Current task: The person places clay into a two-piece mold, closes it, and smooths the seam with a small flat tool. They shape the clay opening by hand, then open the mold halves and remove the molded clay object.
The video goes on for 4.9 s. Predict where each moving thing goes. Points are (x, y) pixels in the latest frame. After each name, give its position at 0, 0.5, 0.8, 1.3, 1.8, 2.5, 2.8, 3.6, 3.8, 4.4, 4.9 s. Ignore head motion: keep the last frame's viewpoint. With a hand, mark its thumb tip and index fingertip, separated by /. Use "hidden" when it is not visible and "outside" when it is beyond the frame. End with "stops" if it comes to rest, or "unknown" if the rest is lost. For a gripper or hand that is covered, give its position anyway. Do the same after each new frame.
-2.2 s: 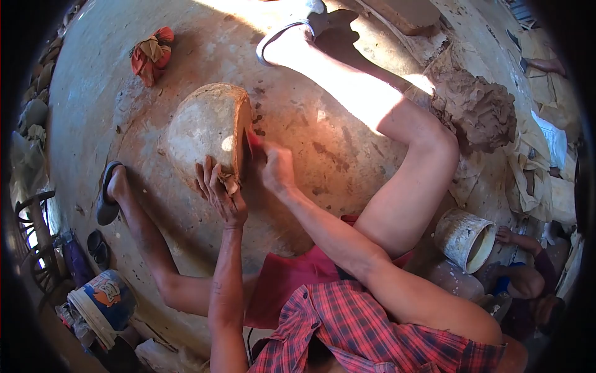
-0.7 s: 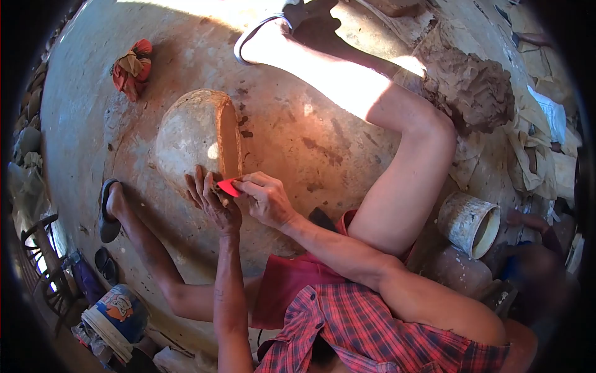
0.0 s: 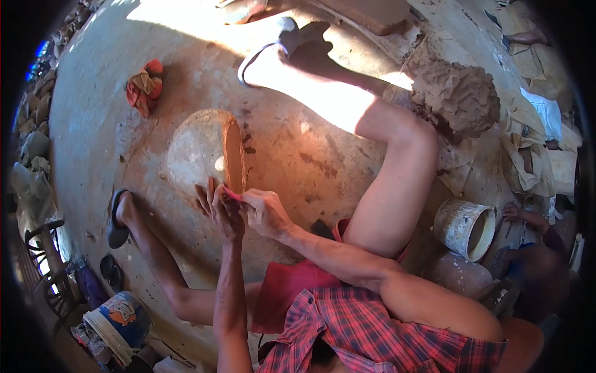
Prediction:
pink flat scraper: (233, 195) (416, 35) (502, 92) (376, 36) (355, 61) (337, 83) stops
plaster mold half with pale back: (201, 157) (200, 159) (200, 159) (200, 159) (200, 159) (200, 159) (202, 162) (219, 114) (206, 107) (197, 112) (189, 116)
plaster mold half with brown rim: hidden hidden hidden hidden hidden hidden (224, 128) (188, 124) (173, 115) (169, 113) (169, 120)
small knife: (180, 242) (147, 273) (90, 344) (86, 287) (164, 68) hidden hidden hidden hidden hidden hidden
left hand: (232, 198)/(218, 185) (151, 275)/(138, 254) (102, 357)/(84, 326) (89, 299)/(73, 276) (163, 79)/(166, 60) (164, 99)/(144, 67) (154, 180)/(163, 183) (182, 116)/(165, 114) (182, 121)/(157, 108) (184, 120)/(165, 98) (182, 123)/(163, 99)
right hand: (246, 203)/(244, 197) (452, 61)/(443, 52) (522, 119)/(518, 109) (401, 42)/(398, 34) (352, 87)/(355, 84) (335, 3)/outside (434, 40)/(445, 36) (220, 106)/(228, 93) (184, 110)/(191, 100) (163, 155)/(184, 156) (169, 132)/(154, 96)

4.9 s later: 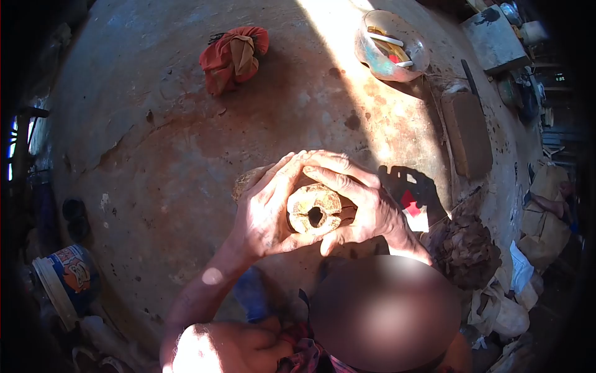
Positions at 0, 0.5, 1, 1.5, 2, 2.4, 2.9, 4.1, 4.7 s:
plaster mold half with pale back: (303, 185) (292, 183) (297, 186) (301, 184) (277, 183) (279, 186) (281, 184) (281, 187) (307, 190)
left hand: (323, 230)/(305, 164) (318, 227)/(307, 168) (319, 238)/(305, 174) (317, 253)/(333, 185) (340, 241)/(329, 192) (331, 234)/(324, 188) (328, 233)/(322, 181) (327, 236)/(320, 188) (323, 226)/(325, 184)
right hand: (320, 253)/(309, 168) (285, 245)/(292, 180) (290, 254)/(297, 184) (385, 205)/(379, 193) (334, 220)/(331, 213) (335, 236)/(341, 223) (332, 225)/(330, 212) (322, 234)/(327, 218) (278, 249)/(287, 234)

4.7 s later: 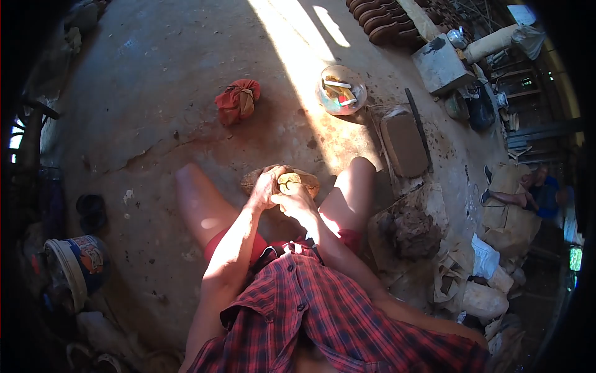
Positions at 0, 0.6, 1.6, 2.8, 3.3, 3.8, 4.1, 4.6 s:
plaster mold half with pale back: (284, 175) (283, 175) (306, 179) (301, 175) (285, 176) stops
plaster mold half with brown rim: (287, 189) (287, 189) (309, 194) (304, 191) (289, 192) stops
left hand: (292, 191)/(292, 172) (294, 192)/(291, 171) (298, 198)/(291, 172) (284, 189)/(281, 161) (296, 217)/(299, 221) (292, 216)/(294, 222) (279, 186)/(281, 195) (271, 160)/(269, 165)
right hand: (272, 196)/(275, 192) (277, 197)/(281, 191) (422, 243)/(429, 243) (344, 192)/(349, 181) (307, 219)/(300, 206) (301, 219)/(298, 213) (298, 205)/(301, 198) (277, 198)/(282, 188)

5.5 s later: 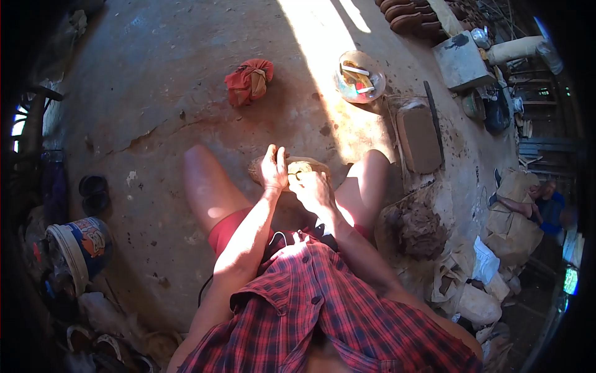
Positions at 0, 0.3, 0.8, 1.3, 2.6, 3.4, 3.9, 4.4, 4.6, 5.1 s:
plaster mold half with pale back: (294, 165) (294, 164) (293, 164) (289, 167) (276, 168) (277, 167) (276, 169) (278, 169) (281, 169) (286, 168)
plaster mold half with brown rim: (292, 179) (292, 179) (296, 185) (290, 189) (277, 195) (274, 193) (270, 194) (272, 194) (275, 194) (279, 191)
left hand: (281, 151)/(279, 156) (282, 148)/(281, 153) (284, 147)/(282, 150) (284, 150)/(281, 142) (284, 148)/(281, 146) stops
right hand: (292, 185)/(293, 176) (294, 182)/(295, 175) (308, 161)/(312, 159) (283, 147)/(286, 144) (311, 180)/(311, 175) (312, 179)/(313, 176) (313, 180)/(311, 175) (310, 183)/(310, 176) (311, 181)/(313, 176) (293, 194)/(296, 179)

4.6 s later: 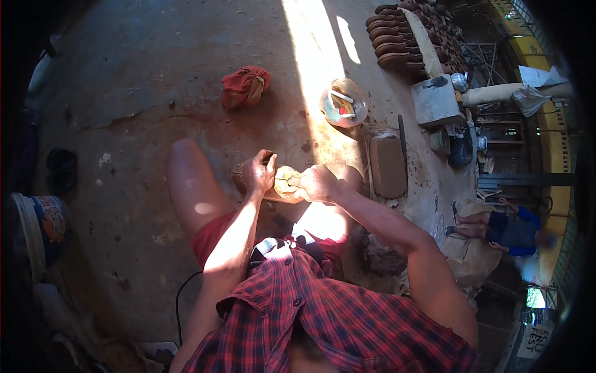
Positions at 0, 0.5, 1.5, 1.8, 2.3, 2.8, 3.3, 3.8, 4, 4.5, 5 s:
plaster mold half with pale back: (281, 173) (288, 172) (314, 180) (320, 177) (320, 177) (311, 178) (299, 171) (300, 164) (301, 163) (301, 161) (297, 165)
plaster mold half with brown rim: (281, 193) (288, 191) (329, 197) (338, 193) (338, 193) (311, 194) (297, 185) (294, 182) (294, 182) (292, 180) (289, 186)
left hand: (276, 155)/(272, 154) (276, 156)/(270, 155) (270, 155)/(267, 155) (277, 145)/(276, 146) (361, 193)/(361, 199) (288, 171)/(281, 160) (286, 179)/(277, 169) (284, 180)/(278, 167) (284, 180)/(278, 166) (285, 178)/(278, 165) (284, 173)/(270, 160)
right hand: (298, 190)/(300, 186) (280, 201)/(283, 187) (268, 185)/(273, 187) (332, 166)/(335, 163) (391, 202)/(392, 197) (345, 192)/(347, 189) (284, 186)/(296, 171) (284, 187)/(298, 170) (285, 186)/(299, 169) (285, 189)/(307, 168) (287, 185)/(307, 168)

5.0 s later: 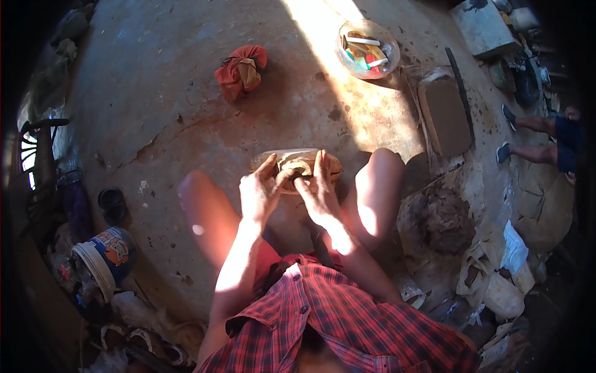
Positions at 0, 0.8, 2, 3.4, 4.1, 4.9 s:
plaster mold half with pale back: (296, 159) (293, 163) (286, 99) stops
plaster mold half with brown rim: (294, 185) (299, 196) (291, 215) (288, 208) (294, 211) (274, 184)
molded clay vessel: hidden hidden (293, 185) (277, 195) (284, 186) (291, 176)
left hand: (286, 170)/(270, 157) (251, 152)/(259, 154) (255, 106)/(248, 102) (336, 171)/(336, 168) (312, 133)/(311, 124) (273, 194)/(252, 166)
right hand: (296, 182)/(322, 152) (329, 148)/(318, 150) (312, 83)/(318, 86) (322, 187)/(331, 167) (325, 185)/(329, 167) (245, 171)/(253, 168)

